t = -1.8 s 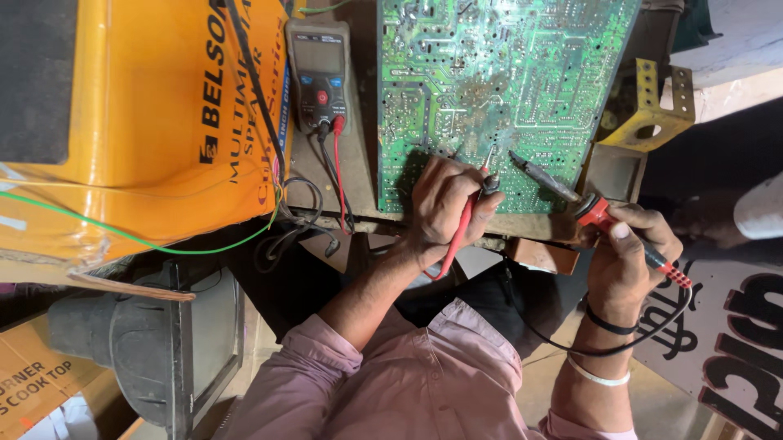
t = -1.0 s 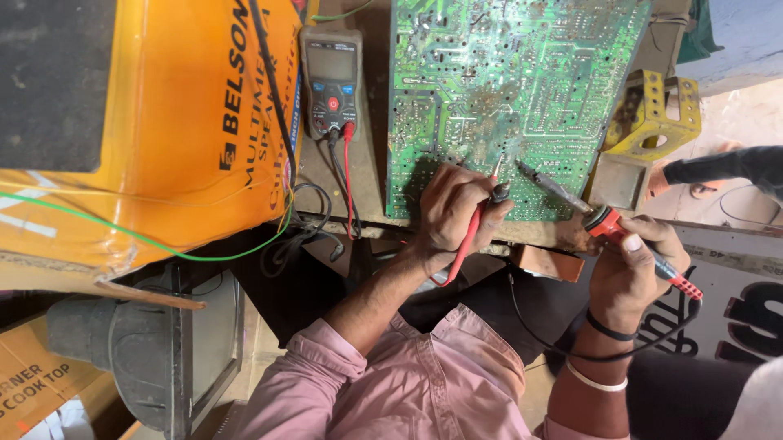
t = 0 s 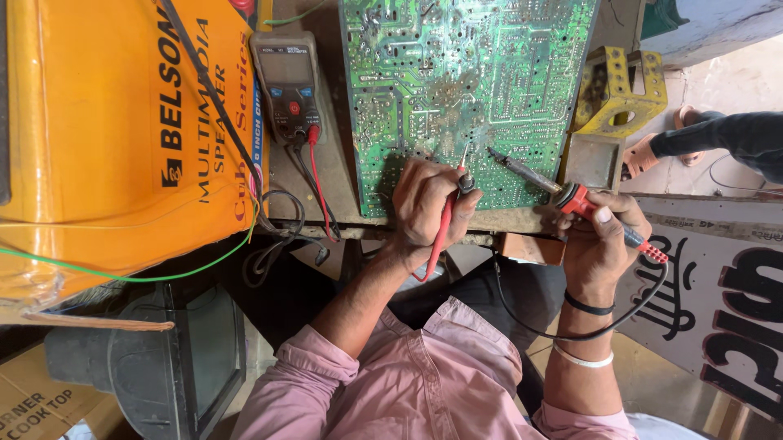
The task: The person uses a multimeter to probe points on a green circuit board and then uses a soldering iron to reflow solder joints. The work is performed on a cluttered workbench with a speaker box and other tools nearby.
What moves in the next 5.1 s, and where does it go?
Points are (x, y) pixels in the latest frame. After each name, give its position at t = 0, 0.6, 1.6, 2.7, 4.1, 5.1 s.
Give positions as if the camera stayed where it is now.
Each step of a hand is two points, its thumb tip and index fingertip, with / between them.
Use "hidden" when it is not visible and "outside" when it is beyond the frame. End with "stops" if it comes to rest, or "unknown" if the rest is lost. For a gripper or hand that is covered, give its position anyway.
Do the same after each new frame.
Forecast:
red and black soldering iron: (573, 199) (568, 195) (578, 178) (579, 179) (575, 184) (576, 186)
right hand: (606, 213)/(594, 200) (596, 213)/(588, 202) (610, 186)/(598, 178) (612, 191)/(599, 181) (608, 196)/(597, 181) (609, 197)/(597, 183)

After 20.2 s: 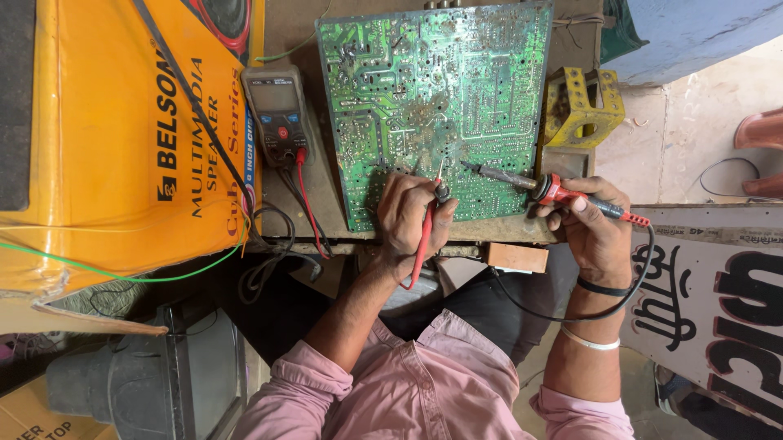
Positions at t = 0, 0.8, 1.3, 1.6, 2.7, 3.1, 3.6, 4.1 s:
red and black soldering iron: (548, 189) (547, 189) (545, 190) (556, 188) (507, 158) (480, 159) (477, 144) (473, 158)
right hand: (578, 199)/(569, 187) (579, 201)/(569, 188) (578, 201)/(568, 188) (587, 201)/(575, 192) (516, 184)/(524, 164) (488, 192)/(490, 165) (486, 174)/(487, 147) (480, 187)/(483, 162)

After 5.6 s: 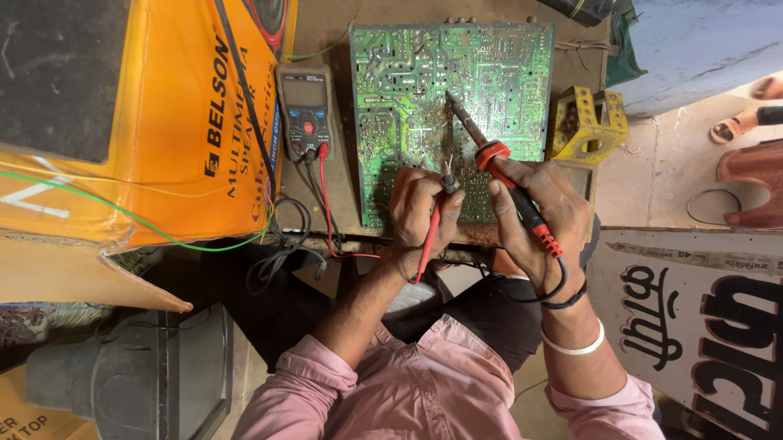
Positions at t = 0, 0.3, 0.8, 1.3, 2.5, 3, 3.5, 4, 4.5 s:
red and black soldering iron: (492, 156) (491, 161) (491, 156) (491, 155) (491, 159) (497, 158) (437, 159) (525, 161) (524, 154)
red multimeter probe: (434, 220) (436, 218) (435, 219) (435, 218) (433, 218) (438, 221) (373, 239) (444, 222) (448, 220)
left hand: (465, 191)/(445, 189) (465, 189)/(447, 188) (465, 190)/(446, 188) (464, 190)/(447, 187) (462, 188)/(445, 185) (460, 189)/(444, 186) (382, 202)/(368, 196) (473, 192)/(456, 189) (478, 190)/(459, 188)
right hand: (494, 183)/(500, 162) (493, 190)/(500, 166) (492, 185)/(499, 162) (491, 184)/(499, 161) (489, 189)/(498, 165) (495, 183)/(505, 160) (440, 194)/(445, 167) (526, 187)/(539, 165) (525, 182)/(537, 161)

